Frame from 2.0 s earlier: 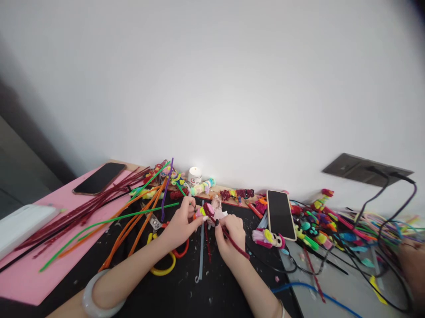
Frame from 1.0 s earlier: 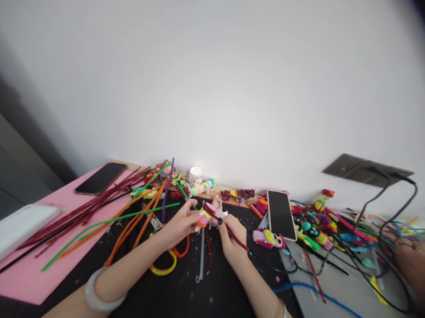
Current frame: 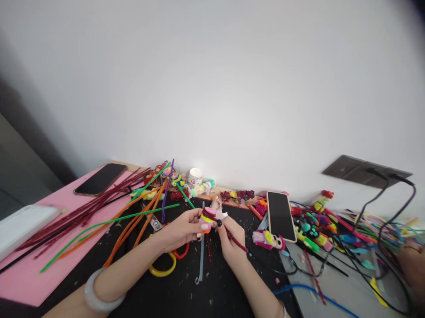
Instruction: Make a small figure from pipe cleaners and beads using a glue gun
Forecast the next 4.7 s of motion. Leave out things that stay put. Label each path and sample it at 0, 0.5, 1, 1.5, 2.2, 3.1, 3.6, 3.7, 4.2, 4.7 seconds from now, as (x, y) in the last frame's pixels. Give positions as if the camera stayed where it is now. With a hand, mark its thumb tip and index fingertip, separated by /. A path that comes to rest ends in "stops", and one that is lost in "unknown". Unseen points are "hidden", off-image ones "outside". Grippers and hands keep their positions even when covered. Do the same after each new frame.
pink and yellow pipe cleaner figure: (207, 219) (206, 219) (207, 221) (206, 219) (204, 218) (201, 216) (200, 216) (200, 216) (196, 205) (193, 207)
dark red pipe cleaner: (230, 234) (228, 236) (227, 237) (226, 239) (226, 240) (224, 239) (223, 240) (223, 240) (214, 215) (189, 193)
left hand: (214, 226)/(212, 218) (211, 231)/(209, 220) (208, 234)/(209, 222) (213, 228)/(206, 222) (215, 223)/(206, 219) (205, 221)/(198, 215) (206, 221)/(197, 216) (207, 221)/(197, 215) (204, 209)/(196, 207) (198, 202)/(187, 214)
right hand: (220, 222)/(214, 231) (218, 223)/(215, 236) (217, 223)/(216, 239) (215, 225)/(210, 236) (215, 225)/(212, 238) (216, 226)/(212, 236) (214, 228)/(208, 235) (214, 228)/(207, 233) (220, 222)/(215, 227) (222, 225)/(222, 211)

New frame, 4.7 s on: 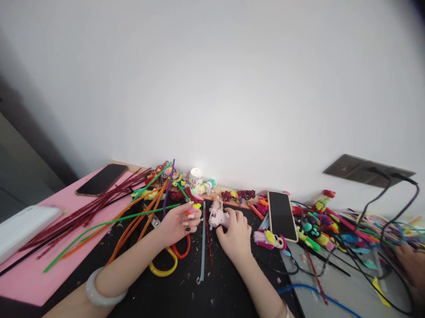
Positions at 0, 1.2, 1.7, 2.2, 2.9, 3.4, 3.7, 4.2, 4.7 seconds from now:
dark red pipe cleaner: (189, 193) (195, 189) stops
left hand: (199, 201)/(188, 214) (194, 204)/(193, 208) stops
right hand: (223, 225)/(223, 211) (215, 222)/(213, 222) (215, 222)/(211, 220) (215, 222)/(210, 213) (215, 222)/(211, 216) (216, 224)/(213, 226) stops

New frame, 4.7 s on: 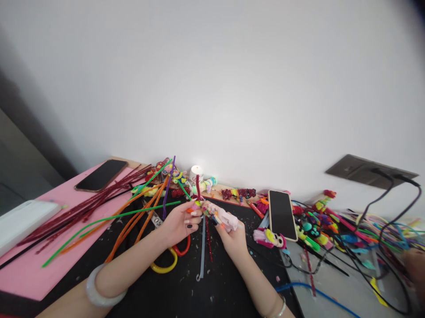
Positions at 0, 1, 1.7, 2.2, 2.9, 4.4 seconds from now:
pink and yellow pipe cleaner figure: (196, 206) (195, 205) (194, 204) (194, 204) (193, 202) (205, 213)
dark red pipe cleaner: (198, 186) (194, 185) (191, 185) (190, 184) (191, 184) (227, 227)
left hand: (199, 201)/(195, 206) (194, 200)/(190, 206) (195, 199)/(190, 205) (196, 198)/(189, 206) (196, 197)/(185, 206) (215, 219)/(207, 216)
right hand: (216, 222)/(215, 226) (219, 221)/(215, 225) (218, 221)/(216, 226) (217, 221)/(215, 226) (223, 217)/(222, 208) (226, 219)/(226, 236)

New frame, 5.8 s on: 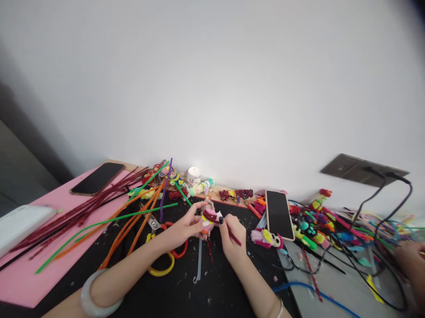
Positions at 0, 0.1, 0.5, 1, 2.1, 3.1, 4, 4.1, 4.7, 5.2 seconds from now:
pink and yellow pipe cleaner figure: (207, 219) (207, 219) (209, 222) (208, 219) (206, 220) (201, 218) (199, 215) (199, 215) (195, 208) (193, 207)
dark red pipe cleaner: (225, 227) (225, 227) (225, 227) (225, 227) (224, 226) (221, 227) (217, 225) (217, 224) (211, 220) (190, 192)
left hand: (211, 221)/(209, 206) (211, 221)/(209, 204) (213, 224)/(207, 202) (213, 225)/(206, 200) (210, 219)/(201, 199) (208, 218)/(205, 196) (205, 219)/(204, 196) (204, 219)/(203, 195) (203, 213)/(199, 192) (199, 201)/(198, 193)
right hand: (223, 219)/(223, 236) (222, 218)/(223, 235) (221, 219)/(222, 237) (221, 218)/(220, 236) (220, 217)/(223, 237) (217, 223)/(220, 237) (217, 225)/(219, 238) (216, 225)/(218, 239) (215, 226)/(214, 228) (220, 229)/(216, 213)

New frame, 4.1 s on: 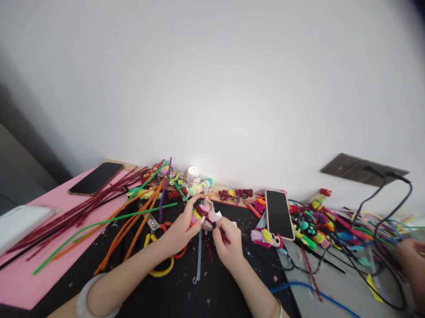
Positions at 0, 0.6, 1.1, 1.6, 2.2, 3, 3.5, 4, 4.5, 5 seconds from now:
pink and yellow pipe cleaner figure: (199, 215) (195, 208) (193, 207) (193, 208) (193, 208) (193, 208) (191, 206) (193, 207) (191, 206) (193, 209)
dark red pipe cleaner: (217, 224) (210, 220) (190, 191) (189, 189) (191, 191) (192, 190) (189, 188) (197, 196) (189, 189) (194, 193)
pale pink glue gun: (211, 213) (211, 213) (211, 216) (226, 216) (221, 218) stops
left hand: (204, 219)/(203, 195) (203, 213)/(199, 191) (198, 201)/(198, 193) (198, 199)/(199, 196) (195, 200)/(197, 193) (195, 200)/(196, 196) (194, 197)/(196, 195) (198, 201)/(197, 193) stops
right hand: (216, 225)/(218, 239) (215, 226)/(214, 228) (219, 229)/(216, 213) (218, 220)/(215, 218) (216, 224)/(218, 228) (214, 223)/(214, 226) (213, 223)/(214, 227) (215, 224)/(215, 228) stops

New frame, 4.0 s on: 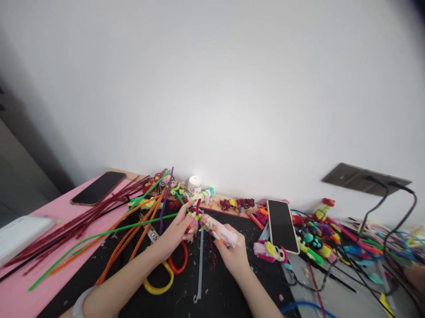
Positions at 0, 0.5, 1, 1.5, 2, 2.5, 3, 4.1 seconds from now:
pink and yellow pipe cleaner figure: (194, 217) (192, 217) (194, 220) (194, 220) (193, 219) (191, 217) (188, 213) (198, 226)
dark red pipe cleaner: (198, 206) (190, 199) (195, 203) (195, 203) (192, 200) (187, 196) (181, 192) (215, 233)
pale pink glue gun: (220, 231) (218, 231) (221, 230) (221, 230) (222, 229) (220, 229) (222, 226) (217, 220)
left hand: (199, 211)/(198, 203) (196, 208)/(195, 201) (198, 210)/(196, 202) (199, 211)/(198, 204) (197, 210)/(197, 202) (197, 206)/(193, 213) (194, 201)/(184, 218) (204, 229)/(204, 207)
right hand: (216, 236)/(216, 240) (215, 237)/(216, 241) (214, 234)/(219, 242) (216, 235)/(219, 241) (215, 235)/(217, 240) (216, 235)/(218, 241) (220, 232)/(218, 231) (221, 238)/(217, 239)

